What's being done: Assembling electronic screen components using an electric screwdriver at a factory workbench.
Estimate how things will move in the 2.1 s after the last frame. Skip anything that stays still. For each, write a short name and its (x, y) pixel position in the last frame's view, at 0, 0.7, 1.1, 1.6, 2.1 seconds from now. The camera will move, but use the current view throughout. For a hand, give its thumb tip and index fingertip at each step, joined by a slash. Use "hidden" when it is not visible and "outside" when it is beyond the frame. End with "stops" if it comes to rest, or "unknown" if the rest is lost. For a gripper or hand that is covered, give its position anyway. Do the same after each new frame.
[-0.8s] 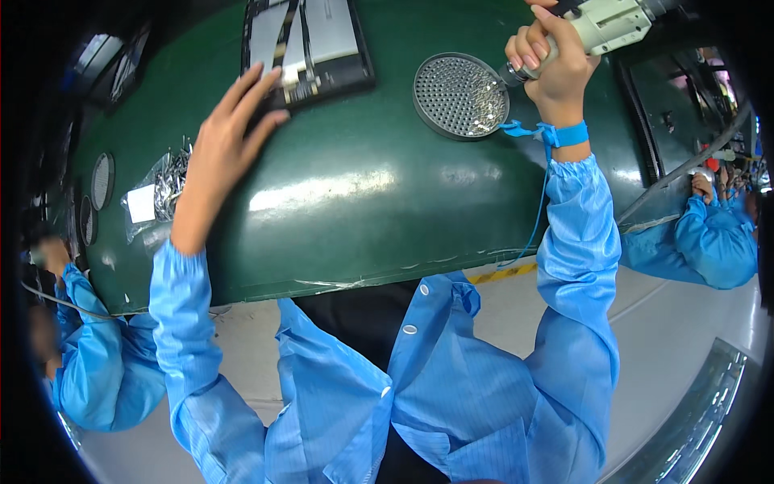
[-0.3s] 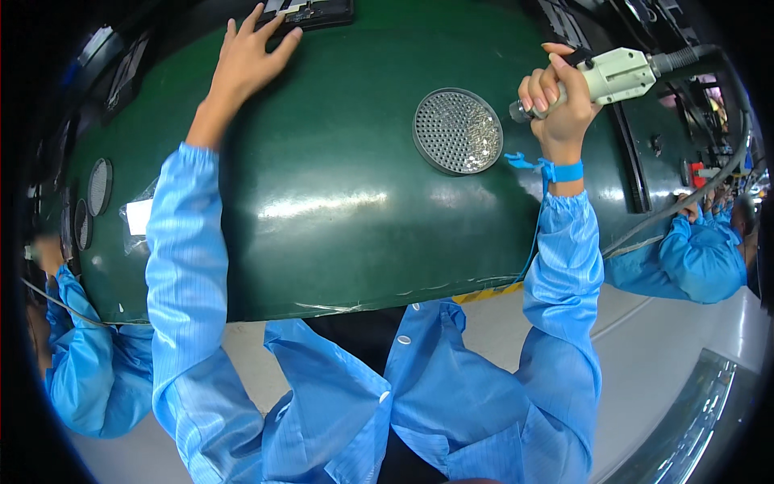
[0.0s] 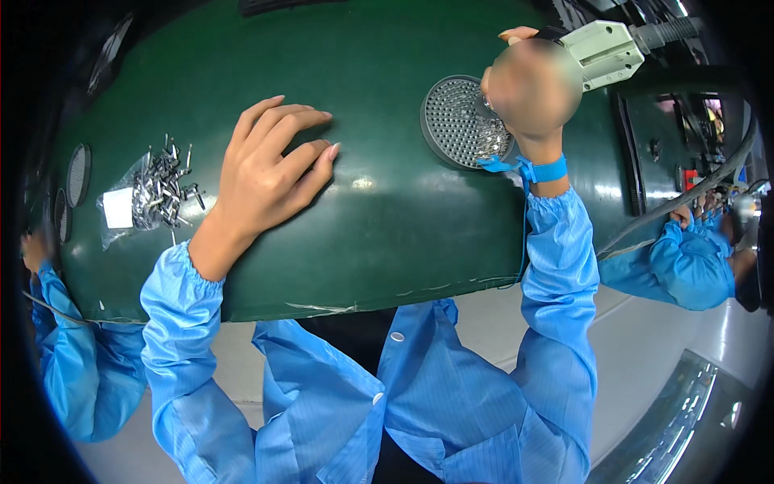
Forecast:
pale green electric screwdriver: (587, 58) (566, 60) (568, 62) (591, 15) (658, 75)
right hand: (527, 47)/(505, 34) (516, 46)/(491, 36) (515, 43)/(493, 43) (496, 1)/outside (632, 45)/(625, 26)

